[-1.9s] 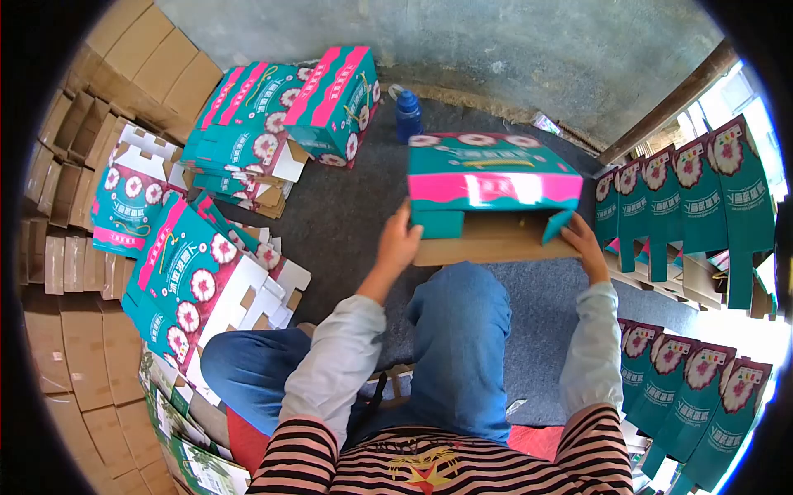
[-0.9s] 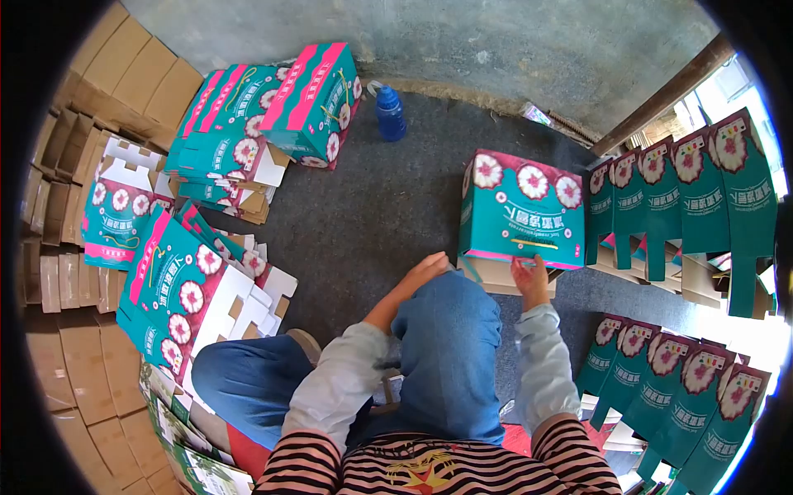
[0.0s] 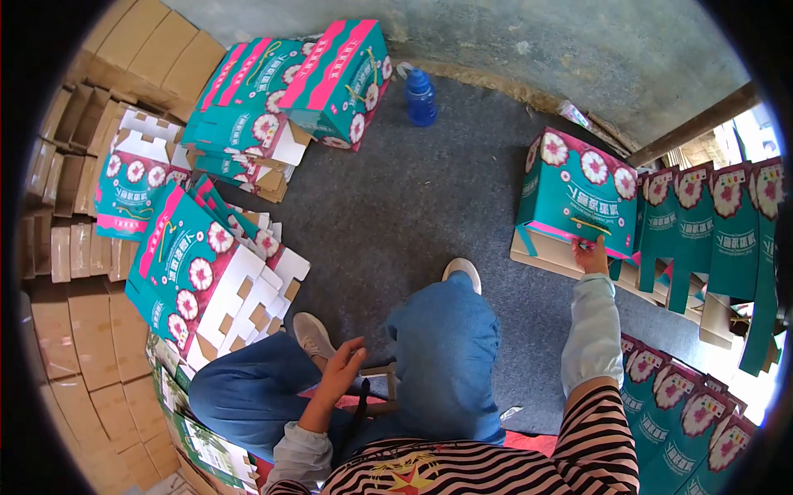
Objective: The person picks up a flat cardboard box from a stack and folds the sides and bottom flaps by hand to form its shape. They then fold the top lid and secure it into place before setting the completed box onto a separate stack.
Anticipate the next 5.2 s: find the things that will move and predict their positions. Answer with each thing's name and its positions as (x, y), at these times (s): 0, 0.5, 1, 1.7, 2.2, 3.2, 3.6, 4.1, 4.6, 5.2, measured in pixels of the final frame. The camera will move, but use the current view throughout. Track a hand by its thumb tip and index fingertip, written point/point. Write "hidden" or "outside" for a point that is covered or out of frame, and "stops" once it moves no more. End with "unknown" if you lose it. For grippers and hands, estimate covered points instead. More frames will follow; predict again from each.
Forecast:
teal and pink cardboard gift box: (196, 275) (196, 275) (196, 275) (200, 281) (196, 271) (303, 167) (304, 231) (342, 269) (371, 258) (375, 263)
left hand: (363, 353)/(363, 341) (369, 383)/(360, 351) (209, 362)/(206, 352) (223, 347)/(220, 345) (204, 327)/(209, 327) (212, 293)/(220, 281) (238, 408)/(266, 377) (282, 357)/(247, 332) (321, 387)/(304, 359) (346, 396)/(320, 354)
right hand: (603, 235)/(589, 239) (549, 249)/(540, 250) (493, 240)/(488, 216) (376, 323)/(368, 292) (379, 324)/(373, 295) (248, 268)/(260, 244) (287, 288)/(296, 278) (314, 295)/(316, 283) (355, 216)/(366, 215) (371, 209)/(354, 168)

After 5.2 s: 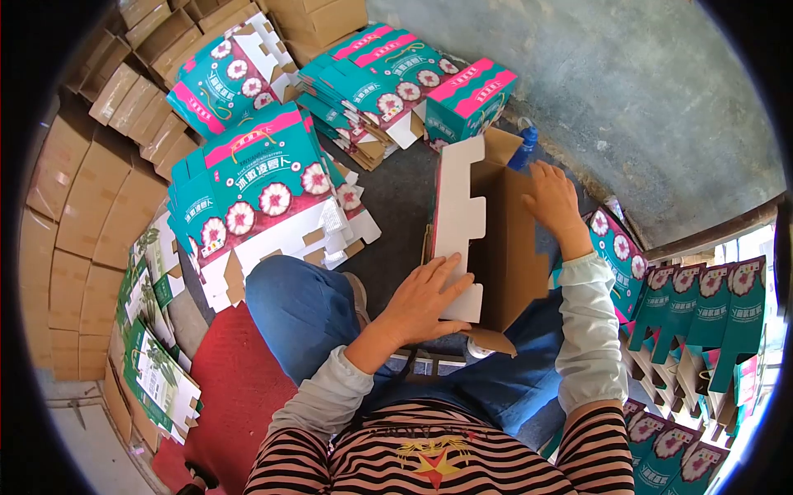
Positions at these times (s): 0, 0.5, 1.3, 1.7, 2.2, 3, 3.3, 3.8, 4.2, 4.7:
teal and pink cardboard gift box: (489, 241) (491, 244) (495, 242) (497, 241) (476, 232) (472, 231) (468, 235) (472, 242) (470, 239) (472, 246)
left hand: (463, 326)/(470, 277) (463, 330)/(471, 283) (463, 343)/(464, 312) (452, 322)/(449, 315) (413, 268)/(411, 261) (408, 264)/(407, 260) (409, 254)/(409, 252) (436, 259)/(433, 213) (424, 260)/(446, 223) (412, 262)/(440, 238)
right hand: (529, 198)/(531, 168) (524, 179)/(522, 161) (522, 179)/(527, 157) (547, 184)/(544, 169) (540, 192)/(549, 196) (536, 191)/(537, 192) (539, 194)/(533, 200) (540, 187)/(535, 189) (544, 193)/(540, 190) (539, 208)/(539, 195)

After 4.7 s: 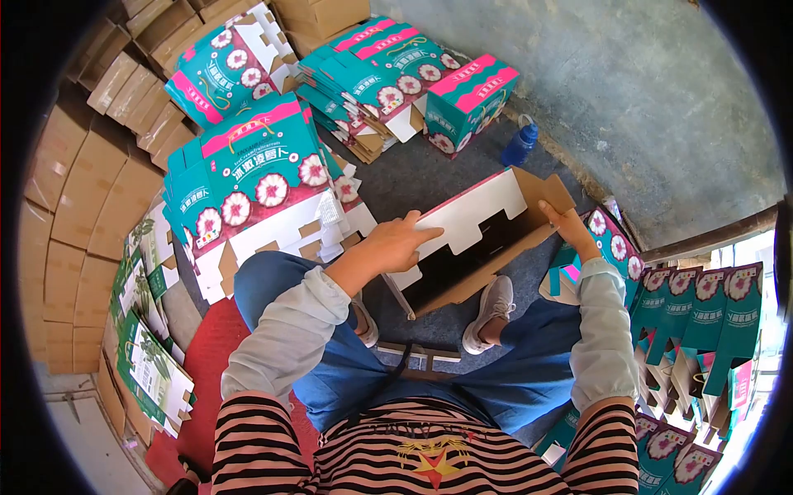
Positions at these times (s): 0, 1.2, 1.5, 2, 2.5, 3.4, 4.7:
teal and pink cardboard gift box: (471, 241) (466, 246) (465, 245) (462, 238) (464, 236) (467, 239) (463, 203)
left hand: (410, 256)/(439, 232) (428, 302)/(410, 262) (426, 315)/(415, 282) (413, 270)/(403, 246) (428, 272)/(424, 243) (389, 233)/(367, 220) (353, 221)/(371, 227)
right hand: (539, 205)/(539, 192) (539, 224)/(536, 212) (539, 216)/(531, 210) (544, 223)/(539, 230) (495, 268)/(488, 224) (544, 201)/(548, 199) (547, 204)/(529, 214)

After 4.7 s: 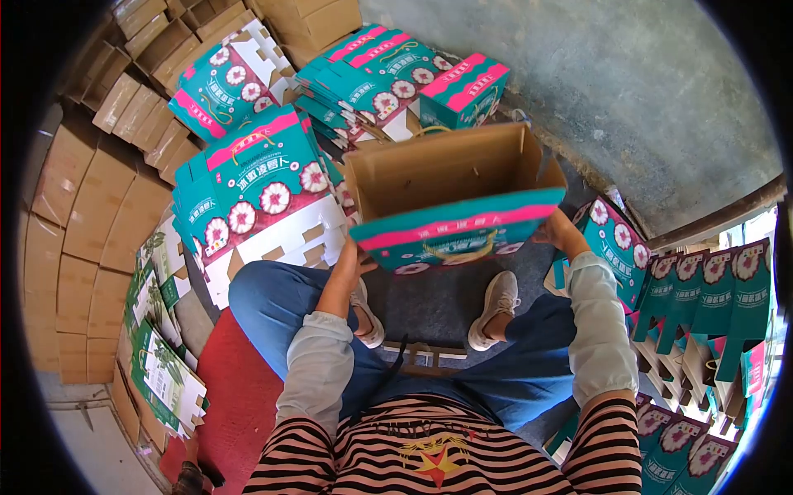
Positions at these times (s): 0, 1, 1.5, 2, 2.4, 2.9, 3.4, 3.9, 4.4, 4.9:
teal and pink cardboard gift box: (455, 198) (450, 238) (452, 236) (452, 241) (447, 241) (445, 241) (444, 242) (446, 242) stops
left hand: (348, 221)/(368, 227) (414, 252)/(391, 246) (413, 255)/(389, 247) (378, 248)/(378, 241) (375, 230)/(381, 239) (394, 253)/(378, 249) (401, 247)/(398, 256) (403, 262)/(393, 256) (403, 262)/(392, 257) (391, 237)/(371, 235)
right hand: (539, 193)/(524, 205) (504, 231)/(507, 228) (512, 188)/(516, 201) (504, 230)/(509, 200) (503, 238)/(499, 199) (503, 239)/(499, 199) (502, 239)/(497, 198) (506, 236)/(505, 201) (495, 244)/(504, 241) (502, 232)/(525, 210)

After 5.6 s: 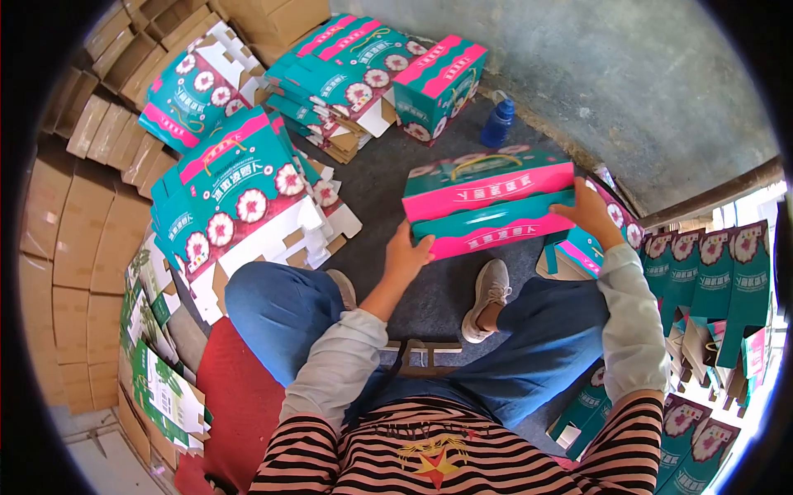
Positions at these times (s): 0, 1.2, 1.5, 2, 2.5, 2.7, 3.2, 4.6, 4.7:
teal and pink cardboard gift box: (491, 198) (611, 227) (611, 225) (610, 219) (617, 217) stops
teal and pink cardboard gift box: (235, 208) (235, 208) (235, 208) (235, 208) (235, 208) (235, 208) (243, 211) (419, 136) (456, 170)
left hand: (433, 235)/(419, 219) (558, 257)/(549, 235) (468, 294)/(469, 259) (210, 256)/(200, 243) (260, 293)/(256, 294) (253, 290)/(254, 288) (237, 269)/(235, 276) (338, 188)/(344, 175) (398, 220)/(408, 206)
right hand: (553, 209)/(574, 184) (613, 261)/(627, 244) (621, 254)/(633, 240) (614, 254)/(618, 237) (526, 240)/(522, 208) (502, 250)/(497, 226) (489, 259)/(484, 238) (478, 248)/(470, 208) (487, 236)/(477, 210)

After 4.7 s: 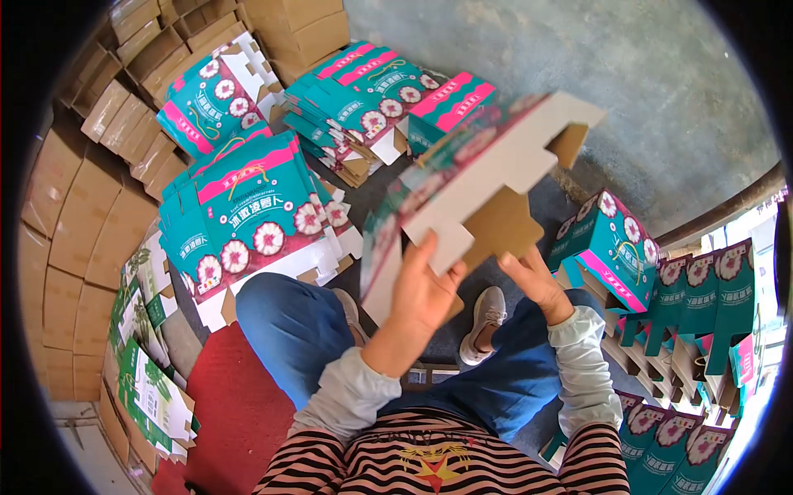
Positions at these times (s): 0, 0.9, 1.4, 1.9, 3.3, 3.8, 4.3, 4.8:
teal and pink cardboard gift box: (471, 198) (462, 269) (458, 252) (465, 240) (468, 242) (469, 258) (463, 254) (447, 241)
left hand: (427, 235)/(435, 225) (470, 324)/(430, 263) (414, 296)/(412, 263) (418, 318)/(431, 277) (437, 336)/(433, 301) (435, 322)/(434, 296) (461, 331)/(463, 303) (418, 288)/(411, 265)
right hand: (502, 252)/(491, 232) (487, 252)/(478, 264) (498, 225)/(490, 237) (506, 197)/(505, 211) (492, 190)/(495, 167) (502, 200)/(487, 194) (511, 202)/(502, 198) (536, 240)/(526, 233)

